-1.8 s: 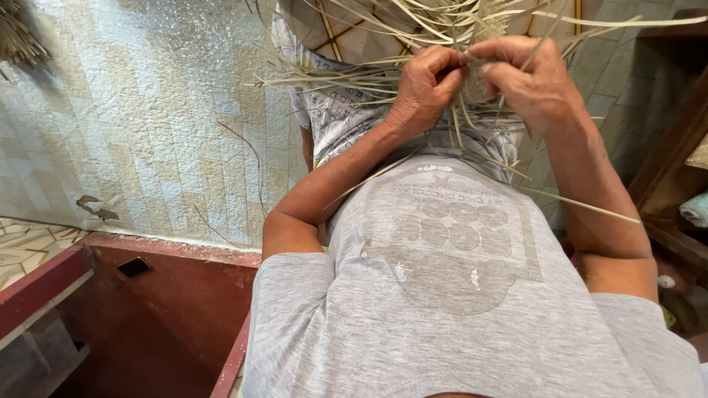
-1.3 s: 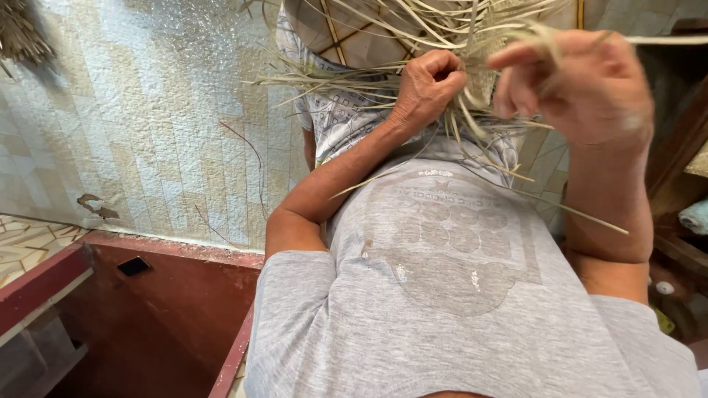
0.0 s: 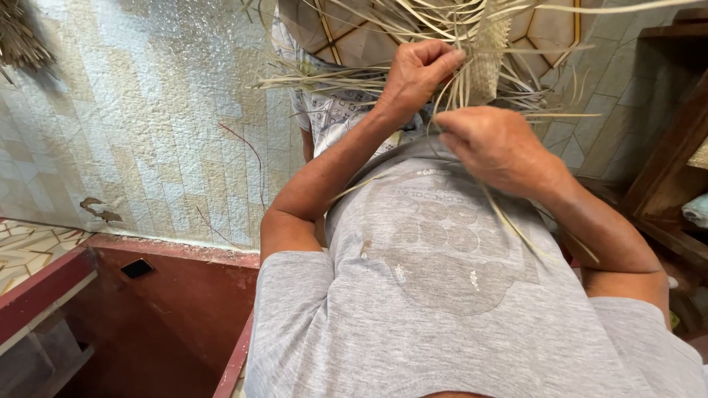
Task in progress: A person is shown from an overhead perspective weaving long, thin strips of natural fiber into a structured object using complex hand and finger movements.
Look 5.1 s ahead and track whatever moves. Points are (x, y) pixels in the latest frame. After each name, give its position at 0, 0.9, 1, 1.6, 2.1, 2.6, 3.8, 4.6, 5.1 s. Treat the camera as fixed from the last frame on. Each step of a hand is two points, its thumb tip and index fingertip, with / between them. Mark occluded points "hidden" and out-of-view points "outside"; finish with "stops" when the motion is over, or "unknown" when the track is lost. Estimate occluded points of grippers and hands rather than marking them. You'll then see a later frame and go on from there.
partly woven straw pouch with loose strips: (482, 61) (476, 49) (475, 62) (475, 68) (473, 71) (478, 47) (472, 69) (482, 54) (472, 45)
left hand: (464, 54)/(457, 70) (456, 70)/(450, 80) (450, 69)/(447, 78) (462, 68)/(468, 62) (456, 69)/(461, 73) (458, 65)/(460, 71) (456, 62)/(450, 71) (463, 66)/(445, 79) (452, 57)/(444, 71)
right hand: (443, 139)/(439, 127) (463, 73)/(463, 65) (485, 44)/(490, 46) (457, 45)/(461, 47) (446, 47)/(458, 46) (463, 80)/(455, 83) (471, 37)/(458, 31) (478, 108)/(465, 107) (454, 83)/(464, 80)

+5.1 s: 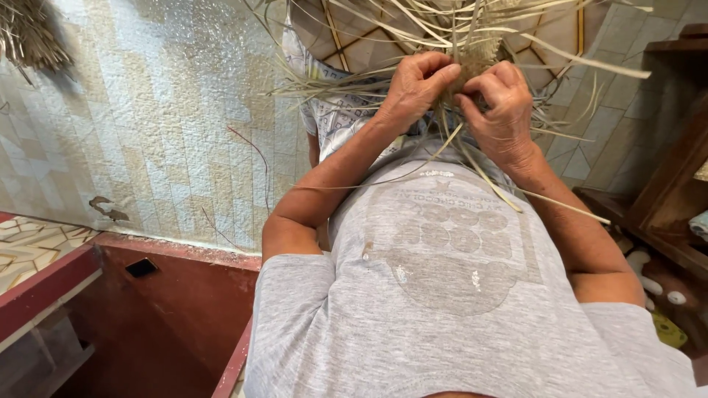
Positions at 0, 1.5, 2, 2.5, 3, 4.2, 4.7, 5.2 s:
partly woven straw pouch with loose strips: (476, 57) (463, 79) (473, 64) (476, 56) (473, 56) (465, 85) (463, 85) (469, 65)
left hand: (457, 68)/(449, 82) (457, 62)/(447, 52) (459, 60)/(453, 64) (435, 64)/(432, 78) (447, 66)/(436, 73) (448, 78)/(451, 84) (449, 74)/(457, 70) (458, 71)/(459, 71)
right hand: (458, 93)/(467, 90) (456, 61)/(456, 56) (478, 75)/(493, 20) (464, 87)/(476, 101) (461, 89)/(474, 101) (453, 66)/(458, 62) (448, 60)/(455, 60) (458, 74)/(454, 72)

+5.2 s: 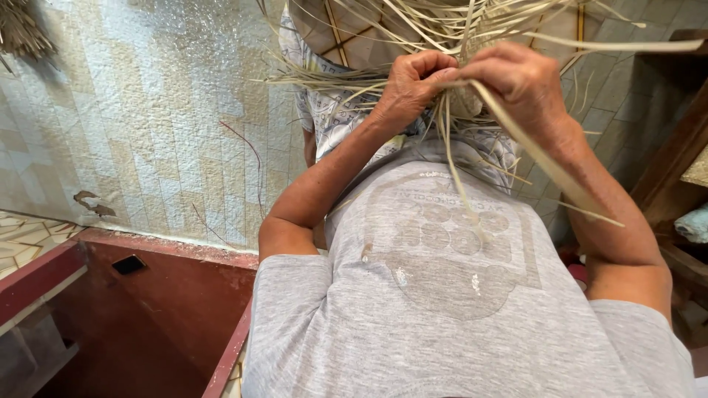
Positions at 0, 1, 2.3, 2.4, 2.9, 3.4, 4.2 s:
partly woven straw pouch with loose strips: (471, 66) (477, 69) (478, 82) (480, 78) (484, 64) (480, 69) (491, 65)
left hand: (460, 72)/(461, 72) (461, 69)/(467, 69) (456, 71)/(466, 71) (457, 71)/(463, 75) (459, 68)/(456, 71) (453, 67)/(453, 71) (446, 90)/(454, 74)
right hand: (460, 75)/(457, 73) (487, 72)/(488, 52) (467, 48)/(468, 46) (474, 39)/(472, 41) (476, 106)/(478, 106) (456, 155)/(457, 148) (486, 87)/(499, 46)

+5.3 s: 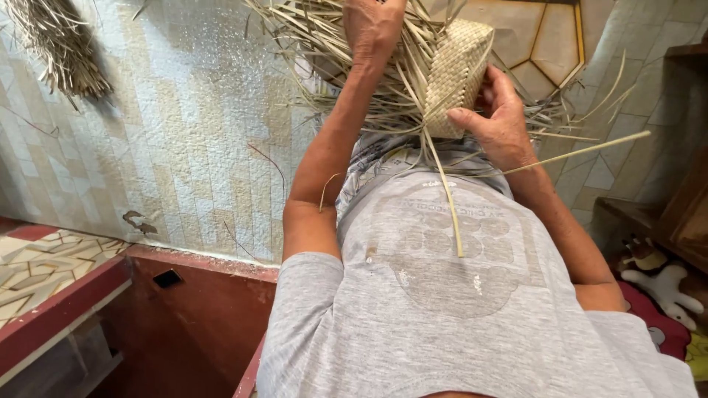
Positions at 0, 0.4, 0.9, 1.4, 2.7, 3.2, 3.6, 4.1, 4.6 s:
partly woven straw pouch with loose strips: (457, 75) (459, 59) (452, 62) (416, 70) (410, 93) stops
left hand: outside (437, 94)/(395, 60) (419, 62)/(420, 58) (398, 87)/(383, 66) (384, 135)/(381, 92) (410, 124)/(380, 84) (403, 120)/(390, 90) (406, 119)/(389, 93) (404, 117)/(396, 103)
right hand: (450, 112)/(474, 62) (446, 95)/(475, 48) (459, 98)/(477, 47) (429, 109)/(440, 61) (436, 107)/(437, 57) (423, 109)/(433, 78) (426, 108)/(424, 78) (419, 106)/(423, 90) (417, 110)/(419, 91)

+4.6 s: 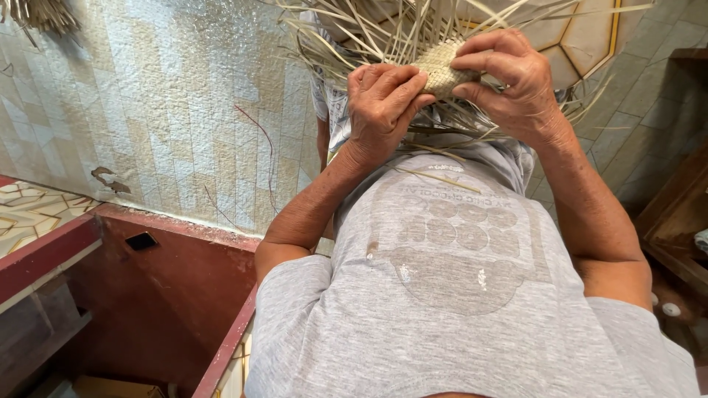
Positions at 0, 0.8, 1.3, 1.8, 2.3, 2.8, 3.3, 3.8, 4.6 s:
partly woven straw pouch with loose strips: (440, 71) (427, 80) (431, 75) (441, 66) (450, 65) (473, 51) (481, 53) (488, 35) (500, 23)
left hand: (432, 94)/(425, 77) (423, 107)/(400, 70) (428, 97)/(417, 89) (436, 101)/(425, 87) (381, 88)/(363, 119) (424, 96)/(421, 86) (450, 110)/(449, 103) (460, 99)/(453, 73) (463, 87)/(449, 63)
right hand: (448, 87)/(454, 65) (445, 81)/(453, 75) (443, 80)/(448, 78) (488, 58)/(483, 48) (502, 47)/(502, 31) (528, 28)/(537, 0) (531, 45)/(532, 20) (533, 30)/(530, 20) (535, 22)/(524, 27)

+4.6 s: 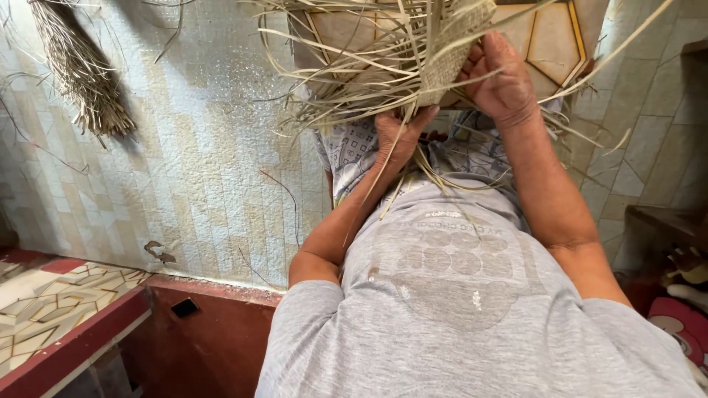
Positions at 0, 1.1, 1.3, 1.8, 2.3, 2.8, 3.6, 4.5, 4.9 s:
partly woven straw pouch with loose strips: (454, 46) (433, 52) (424, 53) (477, 55) (455, 64) (448, 75) (450, 78) (461, 76) (470, 69)
left hand: (436, 108)/(418, 89) (432, 114)/(423, 98) (431, 133)/(424, 116) (399, 201)/(413, 194) (428, 106)/(430, 91) (425, 110)/(424, 108) (438, 112)/(439, 106) (445, 102)/(436, 110) (451, 108)/(441, 116)
right hand: (485, 38)/(477, 44) (490, 61)/(505, 23) (454, 68)/(459, 33) (450, 97)/(449, 97) (432, 124)/(444, 129) (454, 116)/(442, 126) (434, 95)/(444, 101) (480, 130)/(477, 123) (591, 62)/(610, 38)

